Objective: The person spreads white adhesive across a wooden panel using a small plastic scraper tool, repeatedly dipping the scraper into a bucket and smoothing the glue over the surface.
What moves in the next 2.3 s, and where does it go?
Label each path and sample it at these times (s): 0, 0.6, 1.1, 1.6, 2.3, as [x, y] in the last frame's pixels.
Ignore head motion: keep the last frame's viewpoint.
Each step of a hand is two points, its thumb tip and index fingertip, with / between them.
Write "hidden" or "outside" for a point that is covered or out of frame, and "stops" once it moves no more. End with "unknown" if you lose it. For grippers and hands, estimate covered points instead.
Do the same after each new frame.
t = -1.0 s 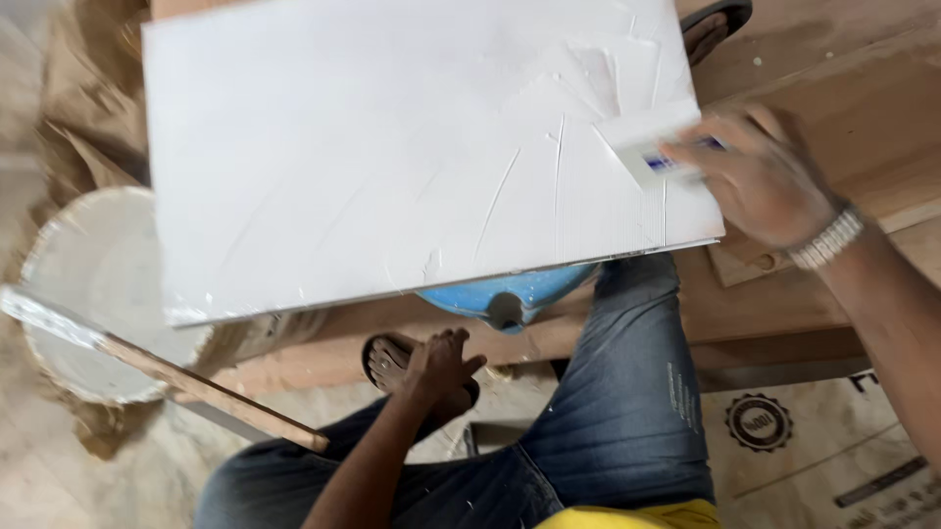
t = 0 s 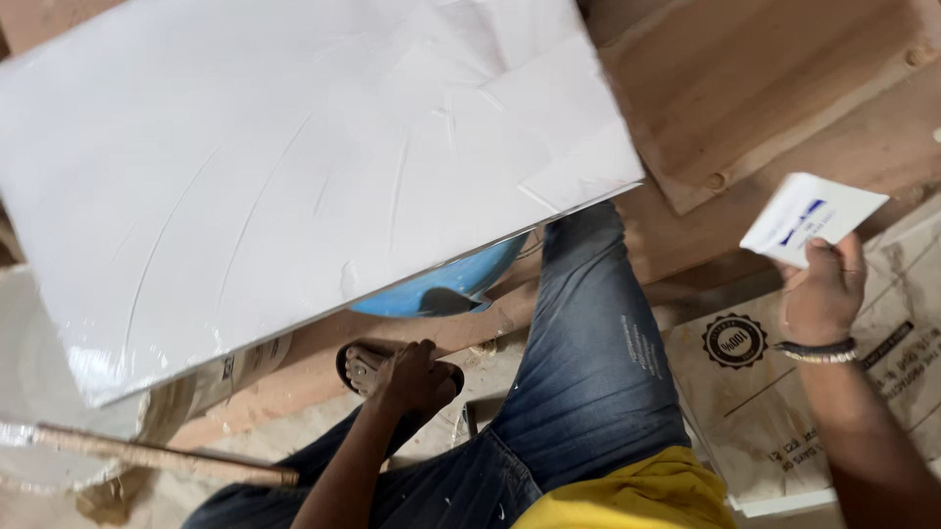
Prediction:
small white plastic scraper: [809, 220] [697, 200] [693, 190] [736, 168] [736, 168]
left hand: [447, 371]/[429, 353] [455, 366]/[437, 349] [455, 367]/[441, 357] [597, 358]/[581, 320] [664, 386]/[661, 346]
right hand: [801, 245]/[797, 222] [679, 210]/[678, 208] [681, 206]/[680, 209] [667, 263]/[644, 253] [663, 359]/[645, 298]

